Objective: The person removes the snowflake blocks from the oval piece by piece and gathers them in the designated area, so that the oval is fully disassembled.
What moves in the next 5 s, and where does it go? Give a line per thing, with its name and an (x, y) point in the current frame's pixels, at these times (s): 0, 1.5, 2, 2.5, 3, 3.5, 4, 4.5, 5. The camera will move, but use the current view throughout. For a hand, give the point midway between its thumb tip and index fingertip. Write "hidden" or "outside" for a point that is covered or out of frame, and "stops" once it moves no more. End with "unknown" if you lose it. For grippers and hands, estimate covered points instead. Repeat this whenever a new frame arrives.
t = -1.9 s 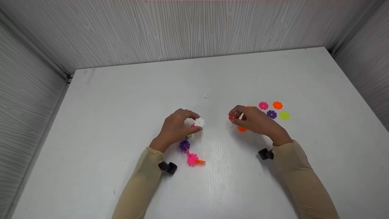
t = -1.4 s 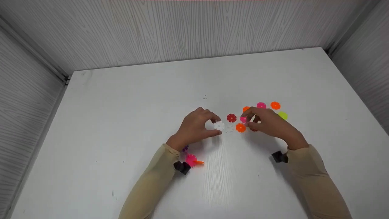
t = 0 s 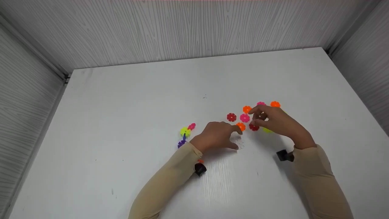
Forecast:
pink snowflake block: (192, 127) (192, 127) (192, 127) (200, 121) (214, 119) (218, 120) (235, 106) (247, 100) (251, 104)
yellow snowflake block: (185, 132) (185, 132) (185, 131) (195, 126) (208, 121) (211, 122) (204, 120) (194, 117) (194, 118)
purple snowflake block: (182, 145) (182, 145) (183, 146) (191, 141) (200, 136) (203, 137) (196, 136) (186, 132) (186, 133)
pink and orange snowflake block chain: (201, 161) (201, 161) (192, 158) (200, 154) (206, 151) (208, 151) (201, 149) (191, 145) (190, 147)
left hand: (236, 139) (190, 125) (187, 129) (196, 124) (209, 120) (211, 121) (203, 118) (194, 116) (195, 117)
right hand: (249, 116) (221, 112) (223, 113) (223, 112) (222, 115) (218, 119) (234, 107) (245, 101) (249, 101)

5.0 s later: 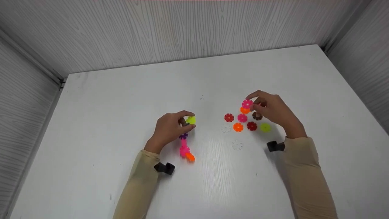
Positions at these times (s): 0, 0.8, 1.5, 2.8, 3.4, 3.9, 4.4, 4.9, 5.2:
pink snowflake block: (247, 104) (248, 123) (247, 139) stops
yellow snowflake block: (191, 120) (192, 122) (192, 122) (195, 124) (200, 126) (205, 129) (206, 128) (209, 121) (209, 123)
blue snowflake block: hidden hidden hidden hidden hidden (199, 134) (200, 132) (202, 124) (202, 124)
purple snowflake block: (183, 136) (183, 136) (183, 137) (185, 139) (189, 140) (195, 144) (194, 135) (193, 126) (192, 126)
pink and orange snowflake block chain: (185, 151) (182, 151) (182, 153) (184, 154) (187, 156) (193, 160) (191, 155) (188, 148) (187, 147)
left hand: (192, 119) (193, 120) (192, 121) (196, 123) (200, 124) (205, 128) (202, 126) (200, 124) (200, 123)
right hand: (246, 101) (247, 117) (246, 133) (230, 118) (211, 124) (207, 128) (209, 126) (211, 120) (209, 117)

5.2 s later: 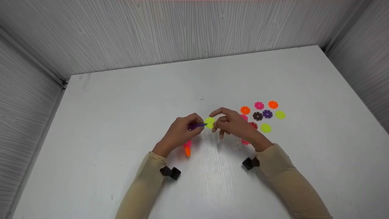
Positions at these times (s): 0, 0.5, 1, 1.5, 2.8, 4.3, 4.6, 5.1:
yellow snowflake block: (210, 123) (211, 124) (216, 119) (246, 99) (246, 98) (238, 99) stops
blue snowflake block: (203, 125) (204, 125) (206, 123) (193, 115) (203, 118) (204, 121) stops
purple snowflake block: (193, 126) (193, 125) (195, 124) (184, 118) (193, 121) (195, 122) stops
pink and orange snowflake block chain: (188, 147) (184, 147) (184, 146) (177, 139) (186, 138) (185, 137) stops
left hand: (201, 124) (201, 124) (199, 122) (190, 116) (194, 120) stops
right hand: (210, 117) (209, 118) (217, 112) (244, 94) (246, 93) (238, 95) (237, 95) (235, 90)

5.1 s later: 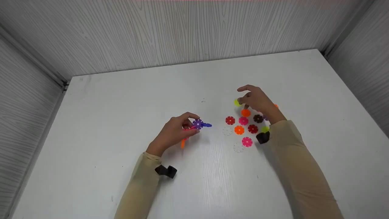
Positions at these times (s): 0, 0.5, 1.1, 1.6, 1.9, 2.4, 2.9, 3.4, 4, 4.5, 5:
blue snowflake block: (207, 125) (210, 127) (213, 127) (216, 126) (216, 127) (216, 126) (230, 109) (268, 94) (271, 100) (281, 101) (285, 104)
purple snowflake block: (198, 124) (200, 126) (203, 126) (205, 126) (206, 126) (206, 127) (198, 121) (190, 118) (194, 121) (196, 122) (196, 123)
pink and orange snowflake block chain: (185, 137) (186, 140) (190, 141) (192, 143) (192, 142) (193, 143) (188, 136) (181, 133) (184, 134) stops
left hand: (196, 123) (198, 125) (201, 125) (203, 125) (204, 126) (206, 127) (197, 120) (189, 117) (193, 120) (195, 121) (195, 122)
right hand: (235, 93) (227, 99) (214, 116) (211, 124) (213, 125) (212, 124) (228, 109) (263, 90) (268, 97) (278, 98) (283, 100)

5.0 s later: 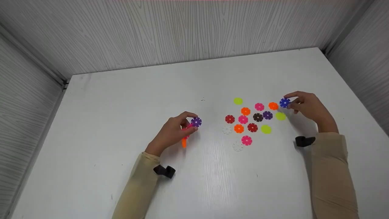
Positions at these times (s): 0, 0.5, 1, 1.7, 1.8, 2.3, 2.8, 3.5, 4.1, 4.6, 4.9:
purple snowflake block: (196, 122) (197, 123) (197, 123) (200, 124) (199, 124) (205, 126) (207, 126) (214, 131) (215, 130) (226, 123) (233, 123)
pink and orange snowflake block chain: (185, 135) (186, 137) (187, 137) (187, 137) (187, 137) (191, 132) (192, 132) (198, 131) (198, 132) (196, 130) (194, 131)
left hand: (195, 121) (195, 122) (195, 122) (198, 123) (196, 123) (200, 124) (201, 126) (207, 129) (207, 131) (204, 128) (202, 128)
right hand: (283, 99) (286, 103) (285, 103) (272, 93) (268, 94) (245, 102) (231, 111) (215, 127) (212, 130) (223, 122) (229, 120)

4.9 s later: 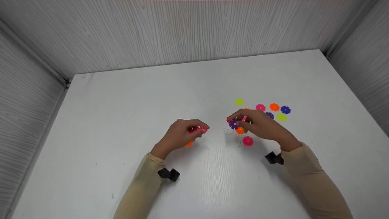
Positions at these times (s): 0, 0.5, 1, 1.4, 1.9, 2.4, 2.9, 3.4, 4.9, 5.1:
purple snowflake block: (235, 123) (251, 119) (260, 117) (271, 117) (277, 127) (276, 126) (277, 126) (277, 126) hidden (277, 125)
pink and orange snowflake block chain: (196, 131) (193, 131) (194, 132) (195, 133) (196, 133) (196, 133) (198, 133) (200, 131) (205, 129) (208, 130)
right hand: (230, 120) (248, 114) (259, 112) (268, 113) (274, 119) (274, 119) (274, 121) (274, 121) (238, 117) (230, 122)

